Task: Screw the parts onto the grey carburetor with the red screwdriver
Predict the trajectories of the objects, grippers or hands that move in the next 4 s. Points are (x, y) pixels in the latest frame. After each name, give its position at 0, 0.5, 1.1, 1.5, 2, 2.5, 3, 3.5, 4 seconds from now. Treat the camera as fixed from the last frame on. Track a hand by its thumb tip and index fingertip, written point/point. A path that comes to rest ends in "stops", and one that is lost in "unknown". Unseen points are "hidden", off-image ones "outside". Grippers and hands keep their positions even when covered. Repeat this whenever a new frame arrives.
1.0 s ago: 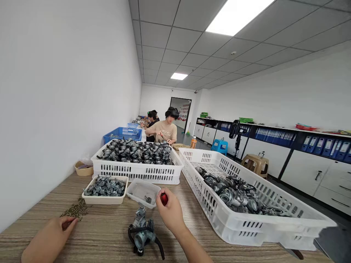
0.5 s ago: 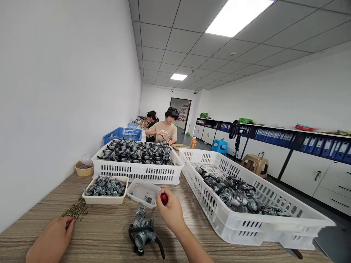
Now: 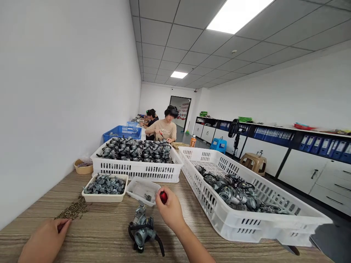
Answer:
red-handled screwdriver: (163, 197) (165, 196) (176, 191) (174, 192) (164, 189) (178, 187) (171, 189) (170, 191) (169, 191)
left hand: (71, 220)/(70, 229) (89, 210)/(88, 212) (132, 188)/(134, 190) (134, 189)/(139, 188) (135, 189)/(139, 190) (142, 194)/(146, 196) (141, 192)/(142, 192) (140, 191)/(139, 190) (140, 190)/(139, 192)
right hand: (157, 195)/(158, 198) (158, 192)/(159, 195) (172, 188)/(175, 181) (166, 188)/(173, 180) (161, 183)/(161, 183) (182, 179)/(181, 180) (183, 183)/(179, 183) (181, 186)/(177, 185) (180, 187)/(177, 185)

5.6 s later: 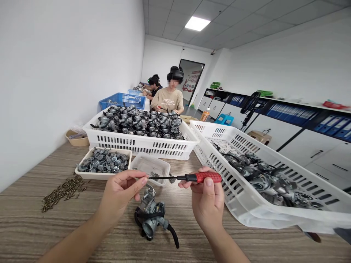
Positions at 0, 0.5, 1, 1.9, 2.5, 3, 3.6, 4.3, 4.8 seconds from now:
red-handled screwdriver: (189, 178) (193, 176) (200, 178) (201, 181) (200, 184) (200, 183) (201, 191) (200, 196) (203, 210)
grey carburetor with black hose: (150, 216) (150, 216) (150, 216) (151, 215) (155, 211) (153, 210) (154, 213) (155, 211) (153, 214)
small brass screw: (148, 178) (152, 177) (156, 178) (159, 184) (158, 188) (159, 189) (158, 199) (161, 205) hidden
left hand: (151, 179)/(146, 176) (151, 180)/(148, 176) (150, 187)/(147, 165) (147, 226)/(154, 191) (160, 230)/(155, 195) (156, 238)/(153, 195) (148, 232)/(160, 193) (158, 235)/(160, 195) (159, 236)/(160, 199)
right hand: (208, 176)/(200, 172) (212, 174)/(202, 170) (221, 174)/(211, 172) (220, 175)/(212, 173) (219, 177)/(212, 174) (220, 179)/(213, 175) (221, 185)/(213, 180) (221, 192)/(211, 186) (224, 209)/(214, 202)

